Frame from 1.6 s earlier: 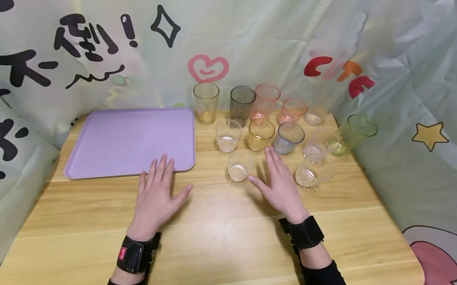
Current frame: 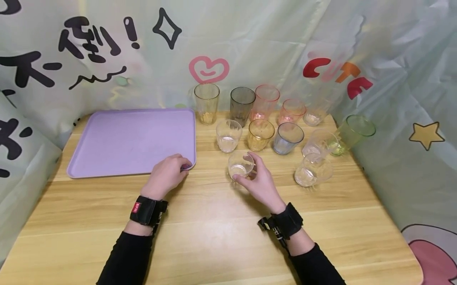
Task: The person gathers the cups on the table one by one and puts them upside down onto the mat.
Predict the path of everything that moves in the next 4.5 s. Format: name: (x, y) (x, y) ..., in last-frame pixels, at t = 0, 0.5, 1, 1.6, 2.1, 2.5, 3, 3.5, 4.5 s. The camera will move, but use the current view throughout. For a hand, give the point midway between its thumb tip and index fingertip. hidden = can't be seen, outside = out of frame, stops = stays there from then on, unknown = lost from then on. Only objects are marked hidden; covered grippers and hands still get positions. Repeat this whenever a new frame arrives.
short clear glass: (241, 166) (240, 162) (221, 141) (207, 129) (204, 129) (195, 135) (183, 133) (162, 129) (108, 113)
left hand: (192, 170) (193, 169) (190, 171) (189, 159) (192, 137) (196, 139) (186, 136) (165, 129) (108, 102)
right hand: (245, 165) (246, 159) (237, 142) (222, 131) (219, 130) (210, 133) (204, 135) (189, 166) (192, 171)

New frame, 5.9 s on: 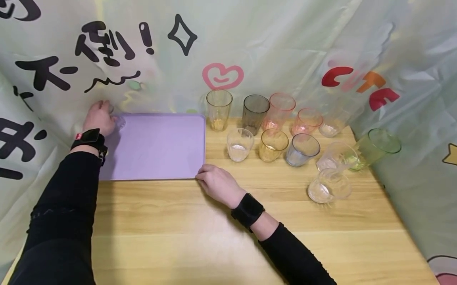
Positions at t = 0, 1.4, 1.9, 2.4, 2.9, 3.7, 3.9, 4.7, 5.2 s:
short clear glass: (240, 145) (240, 145) (240, 145) (240, 145) (240, 146) (240, 146) (240, 146) (228, 142) (214, 146)
left hand: (112, 107) (164, 122) (203, 147) (210, 167) (209, 172) (208, 172) (208, 172) (213, 152) (216, 150)
right hand: (200, 180) (241, 135) (248, 135) (247, 138) (247, 141) (243, 143) (242, 142) (242, 138) (231, 140)

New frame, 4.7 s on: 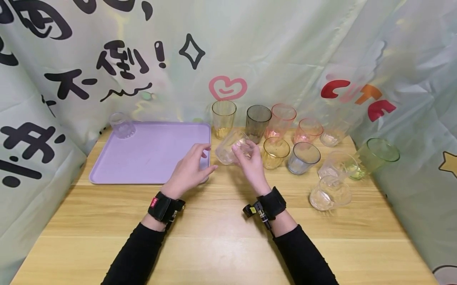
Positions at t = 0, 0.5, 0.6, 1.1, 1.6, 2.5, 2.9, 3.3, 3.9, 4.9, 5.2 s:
short clear glass: (231, 147) (219, 150) (218, 149) (215, 147) (196, 134) (144, 128) (120, 121) (112, 128) (118, 139) stops
left hand: (217, 157) (221, 155) (220, 155) (216, 151) (194, 137) (146, 125) (117, 113) (109, 120) (114, 128) (114, 130) (121, 127)
right hand: (245, 144) (235, 146) (233, 147) (232, 147) (206, 163) (204, 182) stops

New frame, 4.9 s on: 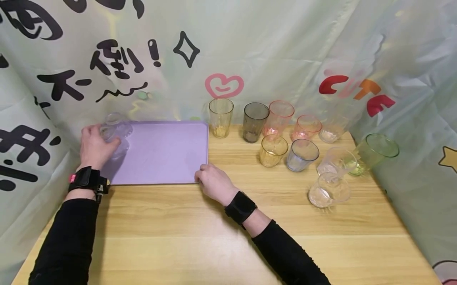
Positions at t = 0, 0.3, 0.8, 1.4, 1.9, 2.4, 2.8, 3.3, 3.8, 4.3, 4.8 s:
tall amber glass: (221, 118) (221, 118) (221, 118) (221, 118) (221, 118) (221, 117) (221, 116) (222, 119) (226, 121) (222, 123) (216, 131)
left hand: (110, 131) (117, 127) (157, 131) (206, 152) (213, 169) (210, 172) (210, 172) (211, 172) (210, 172) (209, 157) (204, 143)
right hand: (203, 182) (203, 183) (201, 165) (225, 128) (230, 120) (229, 118) (226, 118) (225, 121) (228, 123) (232, 123) (224, 126)

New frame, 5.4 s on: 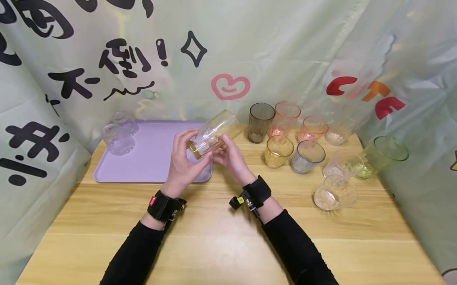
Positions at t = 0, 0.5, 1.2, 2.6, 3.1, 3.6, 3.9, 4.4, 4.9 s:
tall amber glass: (214, 134) (190, 132) (139, 136) (104, 155) stops
left hand: (206, 143) (185, 136) (135, 131) (98, 141) (95, 142) (95, 138) (115, 132) (175, 137) (214, 160)
right hand: (222, 136) (212, 147) (205, 178) (207, 181) (207, 181) (206, 182) (204, 180) (217, 146) (243, 136)

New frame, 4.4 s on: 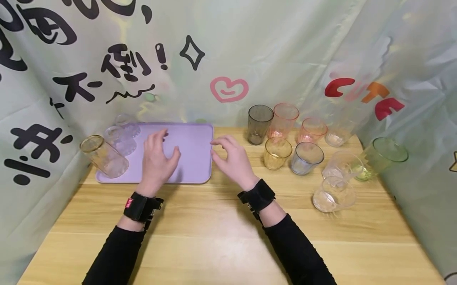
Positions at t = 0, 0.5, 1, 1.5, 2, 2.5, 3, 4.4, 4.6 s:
tall dark gray glass: (259, 124) (259, 124) (259, 124) (259, 124) (259, 121) (259, 121) (259, 122) (231, 131) (224, 135)
left hand: (174, 139) (212, 161) (216, 173) (213, 172) (213, 172) (213, 171) (213, 171) (210, 149) (209, 148)
right hand: (215, 148) (239, 137) (261, 128) (262, 122) (264, 120) (263, 121) (262, 121) (243, 129) (237, 130)

